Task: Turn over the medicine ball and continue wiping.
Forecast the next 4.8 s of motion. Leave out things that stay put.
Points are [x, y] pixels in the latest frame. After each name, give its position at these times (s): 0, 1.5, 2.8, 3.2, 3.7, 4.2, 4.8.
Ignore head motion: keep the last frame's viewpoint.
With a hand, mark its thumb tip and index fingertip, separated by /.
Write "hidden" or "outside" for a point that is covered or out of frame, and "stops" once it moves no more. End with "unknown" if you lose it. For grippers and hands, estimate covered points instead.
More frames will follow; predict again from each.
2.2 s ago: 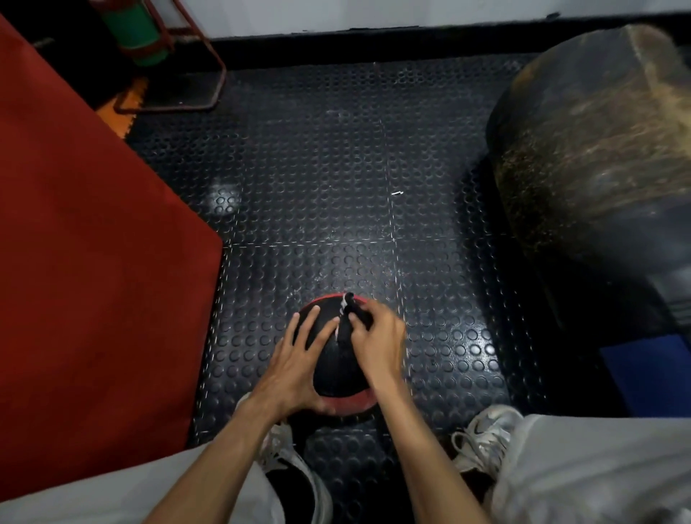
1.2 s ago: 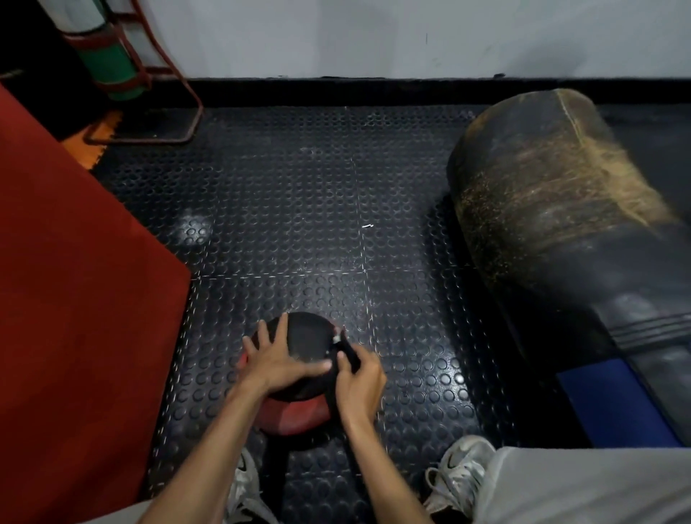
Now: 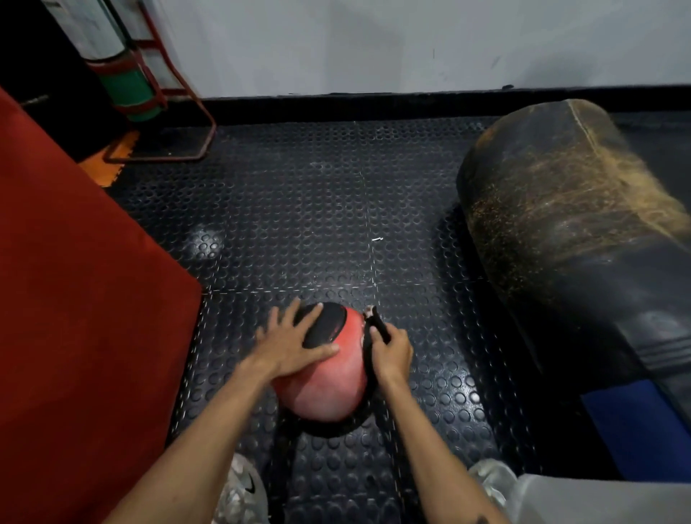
black, red and white patterned cloth: [374, 331] [348, 338] [335, 304] [342, 336] [356, 316] [353, 332] [316, 321]
left hand: [338, 346]/[315, 305] [333, 376]/[304, 318] [328, 344]/[299, 310] [322, 348]/[310, 313] [326, 342]/[308, 312] [308, 359]/[295, 321] [299, 348]/[300, 318]
right hand: [374, 331]/[374, 328] [351, 343]/[349, 332] [335, 302]/[335, 301] [343, 338]/[341, 324] [361, 310]/[360, 316] [355, 330]/[355, 329] [319, 319]/[318, 311]

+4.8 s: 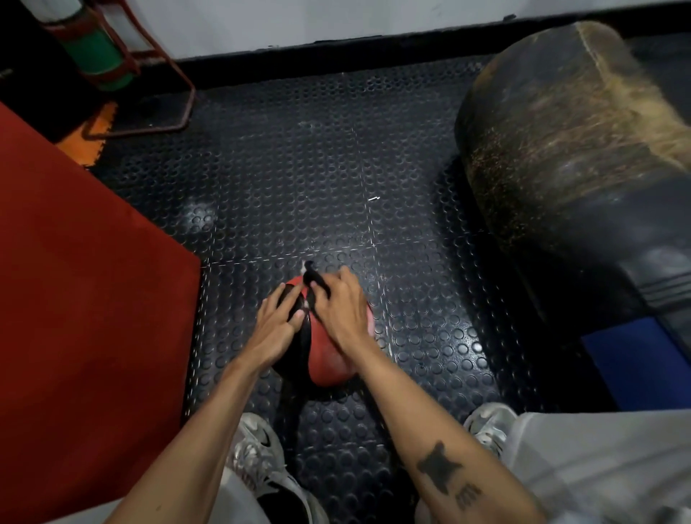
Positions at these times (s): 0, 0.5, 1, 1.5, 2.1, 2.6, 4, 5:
red and black medicine ball: [321, 333] [316, 318] [323, 299] [314, 304] [358, 333] [345, 335] [340, 335] [345, 341]
black, red and white patterned cloth: [314, 284] [344, 288] [325, 258] [331, 272] [395, 320] [377, 297] [354, 322] [340, 287]
left hand: [300, 311]/[298, 282] [297, 292]/[293, 273] [311, 281]/[299, 259] [317, 311]/[290, 298] [353, 381]/[314, 304] [349, 332]/[319, 282] [350, 361]/[319, 283] [362, 375]/[319, 288]
right hand: [316, 282]/[315, 274] [345, 283]/[346, 277] [327, 253]/[326, 243] [331, 270]/[332, 256] [393, 321]/[395, 313] [376, 291]/[385, 275] [355, 330]/[355, 311] [345, 285]/[347, 284]

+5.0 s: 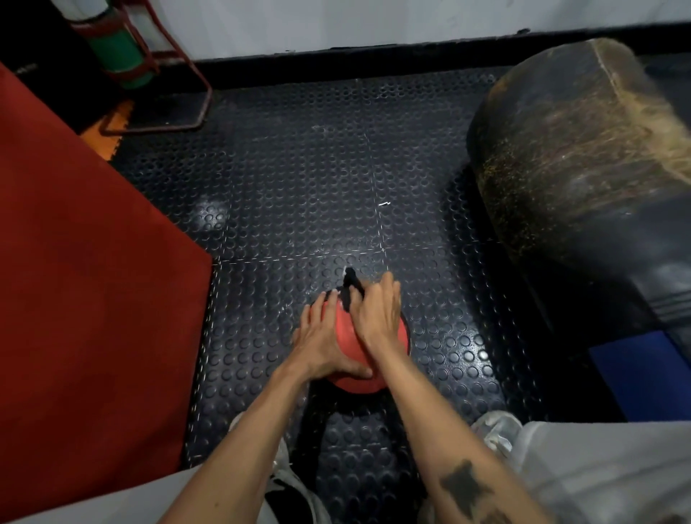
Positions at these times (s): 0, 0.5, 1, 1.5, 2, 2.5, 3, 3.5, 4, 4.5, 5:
red and black medicine ball: [356, 342] [348, 347] [348, 344] [347, 345] [343, 340] [336, 336] [343, 330] [345, 331] [342, 339] [393, 340] [395, 319]
black, red and white patterned cloth: [352, 290] [371, 302] [335, 291] [348, 316] [358, 308] [367, 295] [365, 285] [348, 298] [371, 319] [437, 284] [447, 285]
left hand: [372, 376]/[331, 290] [346, 378]/[318, 299] [366, 364]/[316, 287] [355, 364]/[320, 290] [357, 351]/[314, 289] [350, 333]/[288, 303] [342, 318]/[305, 314] [352, 374]/[310, 293] [333, 317]/[306, 294] [365, 333]/[333, 304] [394, 296]/[375, 265]
right hand: [357, 287]/[359, 286] [375, 298]/[375, 298] [338, 289]/[340, 290] [348, 327]/[351, 307] [359, 311]/[359, 295] [367, 293]/[369, 287] [367, 283]/[369, 277] [349, 302]/[350, 285] [373, 319]/[381, 310] [440, 284]/[433, 284] [451, 284]/[446, 280]

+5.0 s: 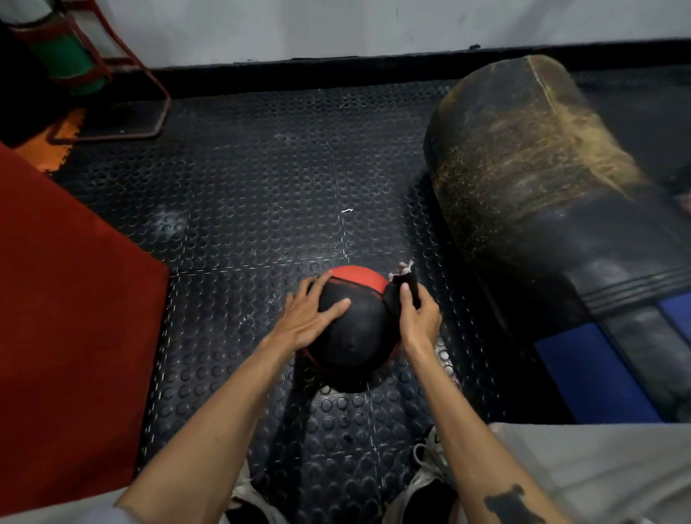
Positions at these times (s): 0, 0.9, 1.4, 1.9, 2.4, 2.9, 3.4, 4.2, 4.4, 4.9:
red and black medicine ball: [352, 324] [288, 312] [290, 316] [288, 313] [292, 296] [321, 274] [343, 287] [329, 287] [318, 285] [315, 288]
black, red and white patterned cloth: [402, 288] [308, 282] [314, 310] [251, 272] [246, 266] [247, 241] [324, 261] [327, 262] [312, 250] [311, 278]
left hand: [349, 301]/[331, 271] [263, 300]/[239, 289] [267, 297]/[244, 293] [261, 282]/[252, 276] [246, 279]/[234, 268] [247, 253]/[238, 249] [335, 272]/[331, 247] [344, 286]/[345, 265] [321, 257]/[323, 243] [315, 294]/[321, 281]
right hand: [404, 287]/[401, 283] [308, 289]/[308, 277] [311, 316]/[316, 298] [298, 303]/[299, 269] [290, 285]/[324, 262] [335, 260]/[358, 242] [362, 261]/[372, 252] [354, 262]/[362, 248] [330, 253]/[343, 241] [324, 253]/[337, 243]

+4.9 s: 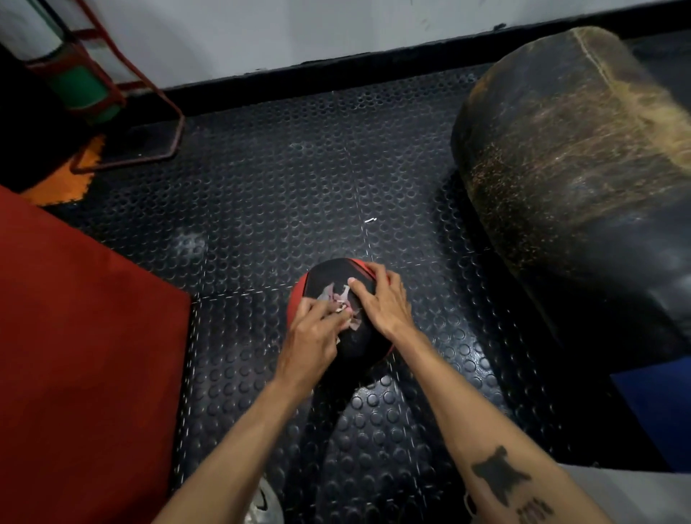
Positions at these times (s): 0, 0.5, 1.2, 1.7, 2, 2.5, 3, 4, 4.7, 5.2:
red and black medicine ball: [342, 317] [346, 316] [347, 316] [346, 317] [346, 317] [347, 315] [346, 316] [353, 342] [351, 346] [351, 350]
black, red and white patterned cloth: [337, 308] [334, 292] [329, 290] [337, 306] [339, 290] [345, 313] [332, 287] [331, 292] [339, 286] [385, 318]
left hand: [343, 325]/[349, 311] [342, 300]/[343, 287] [339, 299]/[341, 288] [342, 328]/[349, 310] [347, 304]/[350, 288] [339, 334]/[352, 311] [334, 306]/[335, 284] [334, 288]/[340, 275] [336, 282]/[347, 275] [376, 319]/[395, 312]
right hand: [350, 278]/[363, 263] [345, 271]/[352, 258] [344, 271]/[353, 258] [342, 272]/[352, 258] [346, 272]/[356, 258] [347, 267]/[357, 255] [348, 270]/[358, 256] [350, 317]/[379, 280] [336, 332]/[371, 285] [354, 353]/[387, 303]

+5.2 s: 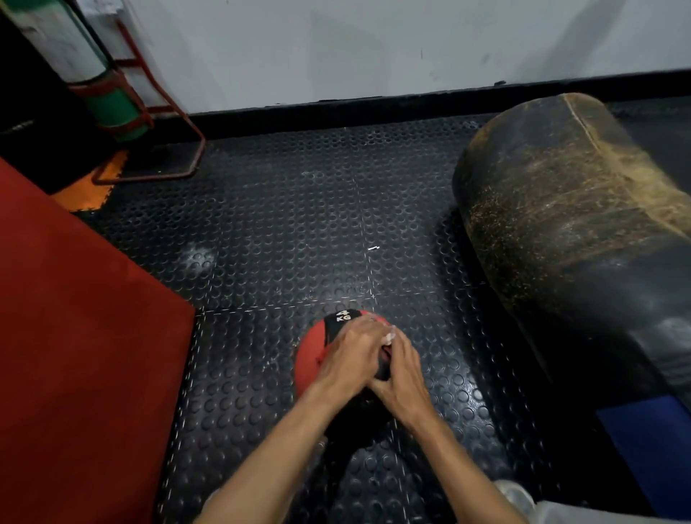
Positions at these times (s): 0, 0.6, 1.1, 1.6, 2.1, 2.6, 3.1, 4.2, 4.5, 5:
red and black medicine ball: [350, 371] [352, 394] [351, 390] [357, 401] [358, 393] [362, 370] [366, 366] [375, 394] [384, 390] [370, 370]
black, red and white patterned cloth: [384, 341] [300, 331] [342, 353] [369, 370] [338, 352] [360, 365] [357, 354] [351, 357] [347, 366] [320, 397]
left hand: [375, 342]/[394, 337] [293, 326]/[291, 327] [347, 346]/[341, 321] [371, 353]/[365, 332] [333, 323]/[342, 336] [361, 353]/[345, 326] [364, 336]/[349, 315] [344, 330]/[348, 334] [341, 345]/[351, 343] [303, 374]/[311, 371]
right hand: [353, 373]/[386, 328] [342, 398]/[382, 343] [361, 345]/[377, 326] [393, 360]/[391, 339] [355, 379]/[373, 348] [360, 316]/[361, 305] [375, 308]/[376, 303] [372, 371]/[397, 333] [371, 361]/[388, 324] [339, 334]/[347, 304]

